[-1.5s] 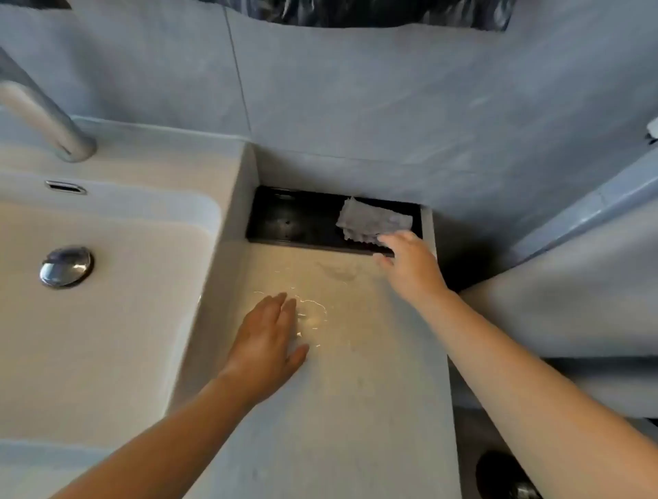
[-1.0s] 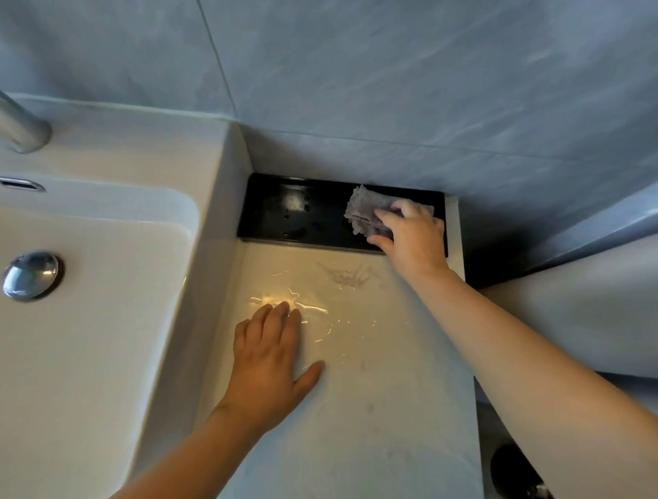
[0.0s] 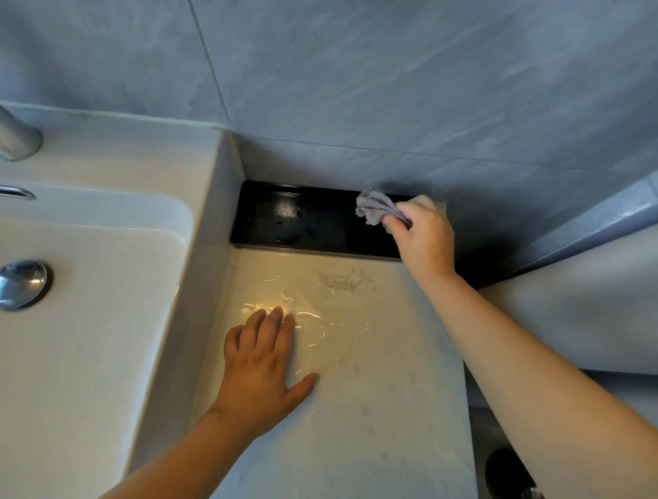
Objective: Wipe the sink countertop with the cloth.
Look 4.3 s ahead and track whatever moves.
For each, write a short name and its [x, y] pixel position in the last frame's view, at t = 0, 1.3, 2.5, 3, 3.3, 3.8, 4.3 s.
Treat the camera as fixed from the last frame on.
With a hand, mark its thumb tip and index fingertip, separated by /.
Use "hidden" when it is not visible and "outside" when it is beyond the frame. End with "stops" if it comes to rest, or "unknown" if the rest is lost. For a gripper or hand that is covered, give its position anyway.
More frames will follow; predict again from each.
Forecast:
small gray cloth: [382, 209] [392, 340] [343, 350] [337, 265] [327, 282] [309, 374] [302, 259]
left hand: [315, 369]/[287, 325] [316, 379]/[290, 315] [274, 426]/[244, 362] [272, 432]/[241, 357] [274, 431]/[241, 358] [266, 443]/[238, 362] [269, 456]/[227, 390]
right hand: [389, 217]/[394, 226] [397, 349]/[397, 335] [357, 356]/[355, 341] [346, 265]/[344, 270] [336, 285]/[336, 280] [324, 376]/[318, 370] [307, 258]/[307, 262]

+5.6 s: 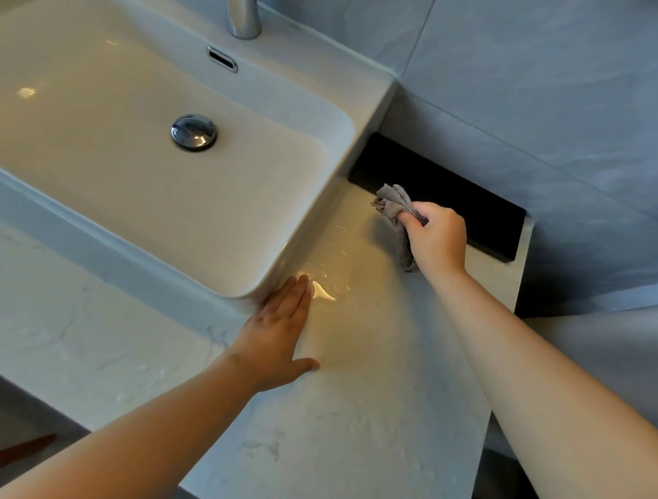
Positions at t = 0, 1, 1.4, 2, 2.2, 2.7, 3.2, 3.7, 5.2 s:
small gray cloth: [398, 213] [343, 283] [371, 219] [337, 219] [323, 238] [312, 288] [350, 195] [306, 268] [344, 352]
left hand: [325, 353]/[307, 275] [310, 371]/[288, 318] [303, 376]/[273, 324] [302, 379]/[274, 323] [299, 377]/[273, 323] [269, 384]/[248, 329] [265, 384]/[250, 336] [264, 390]/[249, 338] [286, 406]/[279, 357]
right hand: [403, 209]/[404, 228] [354, 291]/[351, 282] [380, 223]/[387, 242] [344, 227]/[343, 228] [333, 246]/[331, 244] [325, 291]/[320, 293] [353, 203]/[352, 206] [313, 279]/[316, 273] [353, 361]/[355, 366]

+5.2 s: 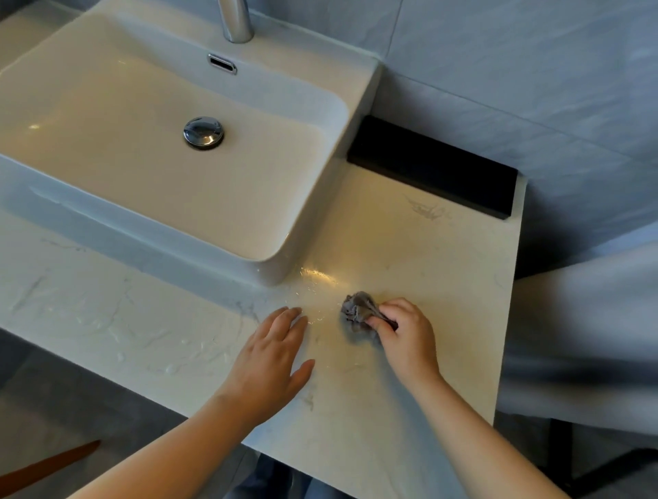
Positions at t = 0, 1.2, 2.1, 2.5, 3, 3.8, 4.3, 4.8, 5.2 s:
small gray cloth: [362, 312] [439, 309] [459, 326] [444, 367] [493, 366] [426, 426] [453, 331] [385, 398] [428, 321]
left hand: [316, 357]/[304, 321] [346, 345]/[336, 311] [392, 373]/[378, 326] [391, 379]/[380, 323] [386, 409]/[390, 317] [362, 446]/[354, 378] [315, 418]/[298, 344] [313, 418]/[300, 346] [313, 416]/[296, 349]
right hand: [371, 318]/[373, 323] [444, 318]/[445, 324] [467, 335]/[472, 329] [451, 380]/[456, 374] [496, 374]/[495, 389] [434, 432]/[435, 431] [458, 337]/[461, 351] [393, 408]/[397, 406] [433, 324]/[435, 337]

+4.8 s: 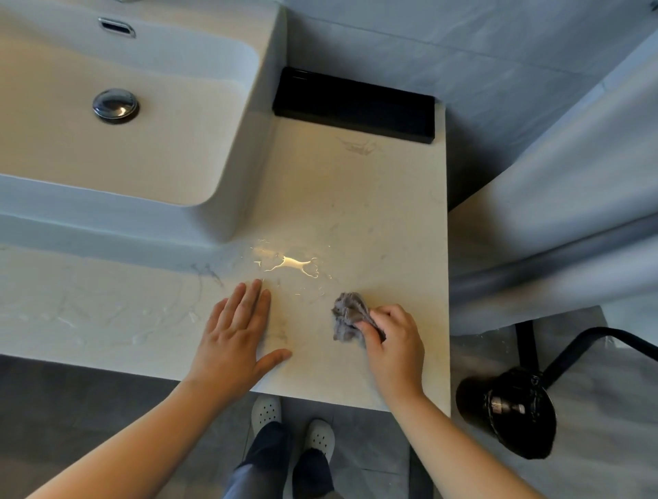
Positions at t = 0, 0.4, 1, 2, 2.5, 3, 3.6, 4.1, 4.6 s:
small gray cloth: [352, 317] [375, 239] [331, 283] [295, 266] [293, 222] [261, 270] [267, 199] [248, 242] [227, 307]
left hand: [288, 349]/[264, 291] [288, 348]/[261, 297] [262, 332]/[250, 291] [237, 335]/[217, 286] [238, 327]/[218, 281] [216, 313]/[197, 286] [211, 334]/[169, 289] [201, 333]/[171, 287] [169, 348]/[170, 289]
right hand: [359, 323]/[363, 321] [381, 242]/[384, 252] [338, 290]/[342, 291] [299, 272]/[306, 273] [297, 227]/[300, 235] [269, 277]/[273, 275] [272, 195]/[276, 179] [256, 249]/[258, 235] [236, 311]/[238, 295]

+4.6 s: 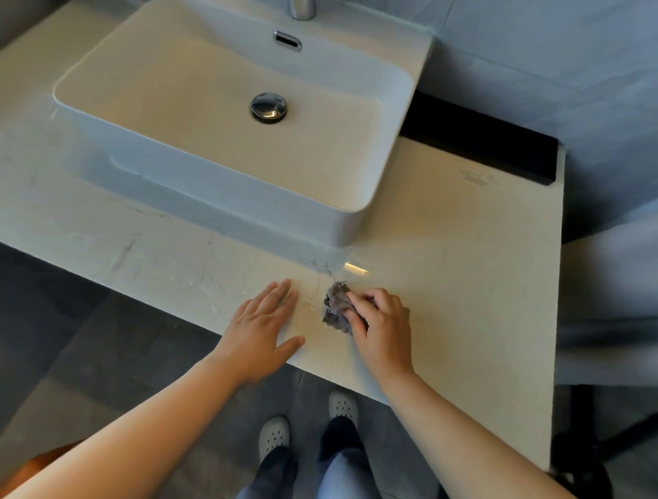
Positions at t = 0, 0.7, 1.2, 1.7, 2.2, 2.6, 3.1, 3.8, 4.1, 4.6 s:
small gray cloth: [340, 307] [509, 371] [528, 363] [472, 426] [530, 391] [497, 359] [436, 404] [457, 321] [412, 358] [444, 371]
left hand: [303, 335]/[296, 280] [383, 404]/[381, 343] [396, 435]/[393, 365] [399, 439]/[389, 365] [390, 436]/[392, 365] [387, 435]/[391, 365] [387, 428]/[396, 363] [347, 386]/[338, 337] [339, 386]/[335, 336] [336, 376]/[330, 324]
right hand: [350, 312]/[350, 297] [517, 378]/[520, 361] [538, 368]/[543, 355] [478, 435]/[483, 416] [546, 382]/[545, 369] [504, 364]/[510, 351] [444, 411]/[447, 395] [463, 327]/[466, 316] [417, 371]/[423, 358] [455, 369]/[462, 352]

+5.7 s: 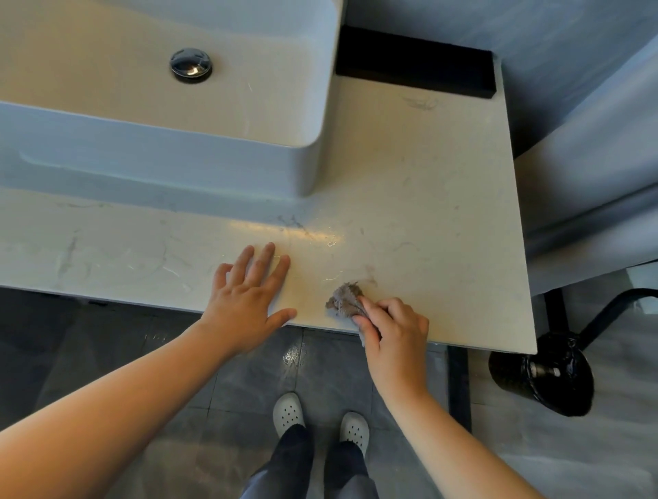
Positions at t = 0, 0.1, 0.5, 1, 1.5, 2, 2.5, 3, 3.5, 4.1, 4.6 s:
small gray cloth: [347, 302] [346, 307] [374, 245] [356, 199] [326, 290] [348, 247] [329, 185] [301, 266] [326, 247] [327, 206] [326, 204]
left hand: [296, 308]/[285, 253] [296, 308]/[285, 252] [297, 304]/[287, 251] [296, 304]/[284, 250] [292, 315]/[272, 256] [262, 296]/[221, 247] [261, 297]/[217, 247] stops
right hand: [356, 314]/[361, 298] [353, 319]/[356, 302] [380, 251]/[382, 237] [362, 203]/[361, 199] [340, 297]/[337, 281] [350, 240]/[344, 230] [337, 195]/[339, 181] [317, 273]/[311, 257] [323, 234]/[314, 226] [340, 221]/[337, 200] [334, 220]/[336, 193]

